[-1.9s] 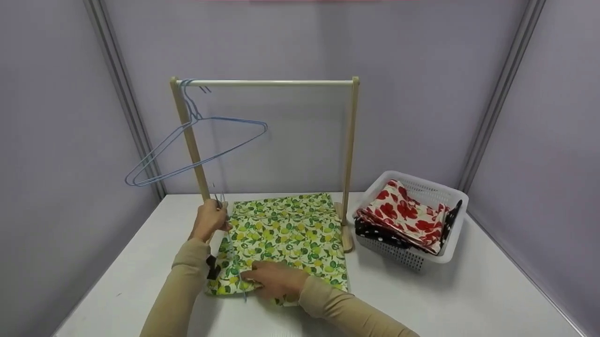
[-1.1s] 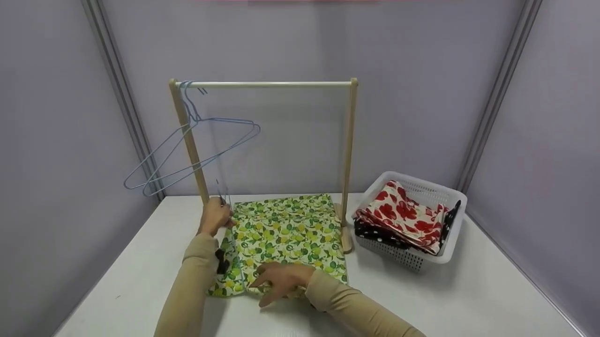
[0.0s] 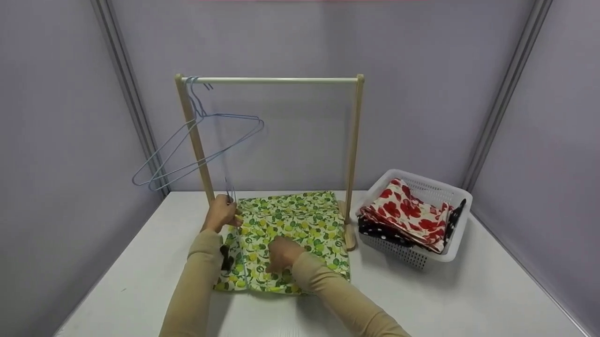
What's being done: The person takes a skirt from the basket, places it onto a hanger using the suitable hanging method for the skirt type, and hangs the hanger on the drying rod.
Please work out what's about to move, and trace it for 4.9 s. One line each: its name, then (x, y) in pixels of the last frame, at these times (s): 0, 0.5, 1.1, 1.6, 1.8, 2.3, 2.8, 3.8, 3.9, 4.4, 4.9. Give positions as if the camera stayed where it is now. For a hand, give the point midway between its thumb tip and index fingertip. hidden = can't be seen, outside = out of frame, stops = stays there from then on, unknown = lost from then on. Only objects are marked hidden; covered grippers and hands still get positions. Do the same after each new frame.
blue wire hanger: (236, 223) (234, 220) (234, 218) (240, 218) (236, 217) (238, 216) (240, 216) (239, 217) (239, 217) (249, 218) (244, 217)
right hand: (270, 267) (271, 255) (269, 251) (270, 242) (272, 236) (276, 224) (272, 243) (273, 259) stops

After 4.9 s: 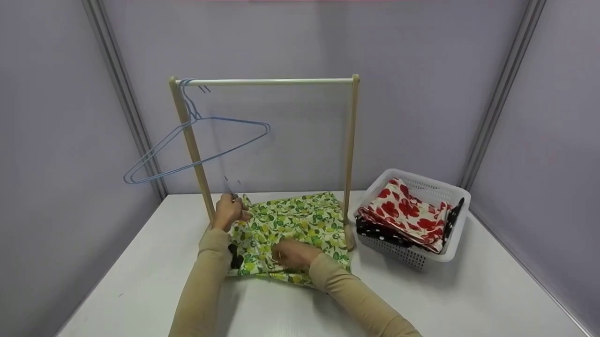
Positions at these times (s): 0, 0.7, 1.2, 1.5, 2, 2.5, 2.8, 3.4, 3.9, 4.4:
blue wire hanger: (243, 221) (244, 221) (243, 221) (239, 220) (249, 220) (254, 219) stops
left hand: (238, 199) (238, 198) (237, 199) (233, 201) (244, 198) (252, 199) stops
right hand: (275, 262) (274, 262) (277, 258) (277, 258) (276, 259) (258, 248) (264, 253) (262, 231) (277, 256) unknown

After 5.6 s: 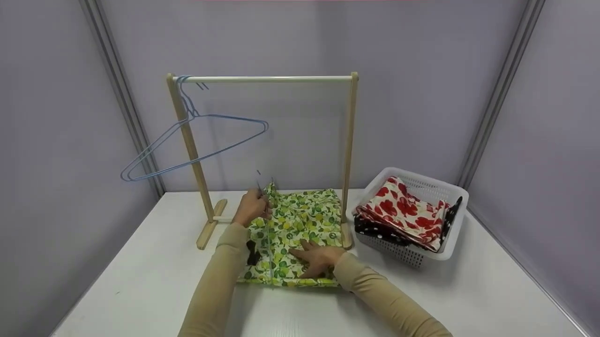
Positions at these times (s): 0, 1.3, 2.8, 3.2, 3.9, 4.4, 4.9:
blue wire hanger: (266, 218) (273, 218) (276, 217) (280, 217) (279, 217) (285, 218) (277, 217)
left hand: (266, 197) (272, 199) (274, 203) (278, 203) (277, 202) (287, 209) (274, 200)
right hand: (291, 264) (298, 277) (303, 276) unknown

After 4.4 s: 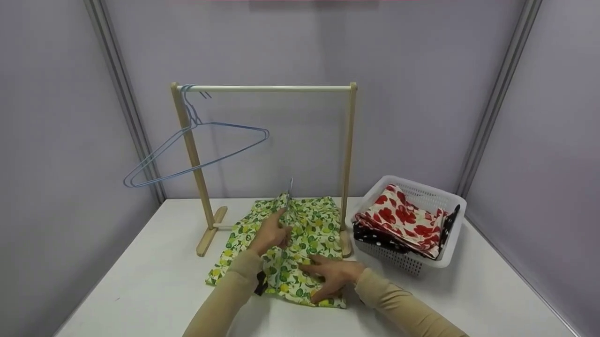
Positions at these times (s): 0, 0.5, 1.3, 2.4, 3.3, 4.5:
green and yellow lemon-print skirt: (284, 248) hidden hidden (294, 241) (293, 231) (300, 222)
blue wire hanger: (285, 225) (277, 224) (279, 223) (276, 198) (279, 180) (289, 169)
left hand: (287, 216) (274, 207) (278, 208) (276, 183) (281, 167) (285, 202)

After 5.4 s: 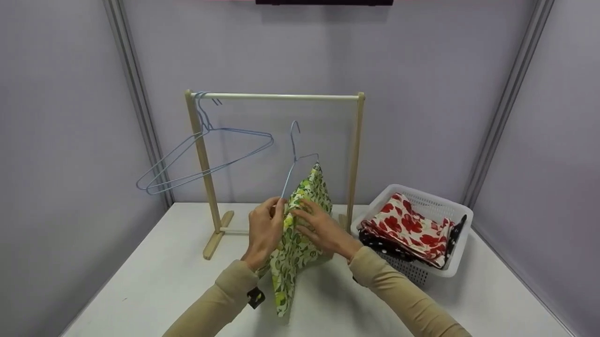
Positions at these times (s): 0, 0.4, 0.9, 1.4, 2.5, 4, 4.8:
green and yellow lemon-print skirt: (300, 234) (299, 236) (295, 234) (291, 232) (277, 219) (233, 198) (227, 202)
blue wire hanger: (294, 172) (295, 170) (289, 166) (288, 165) (268, 153) (218, 139) (207, 141)
left hand: (285, 201) (284, 199) (276, 194) (274, 193) (250, 181) (210, 154) (203, 157)
right hand: (292, 219) (294, 210) (292, 202) (291, 199) (327, 179) (342, 177) unknown

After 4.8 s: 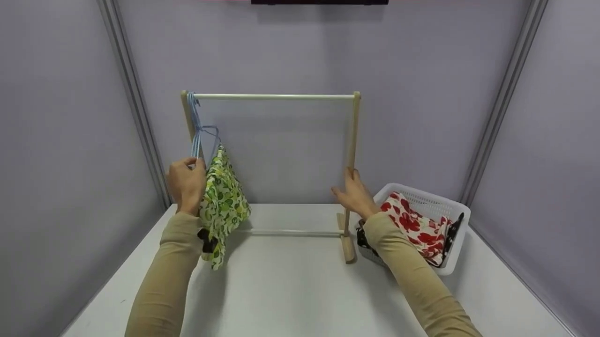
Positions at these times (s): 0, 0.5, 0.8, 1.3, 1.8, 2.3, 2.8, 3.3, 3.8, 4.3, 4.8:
left hand: (199, 158) (207, 156) (211, 160) (200, 163) (191, 173) (183, 174) (177, 176) (179, 176) (182, 171) (182, 171) (188, 171)

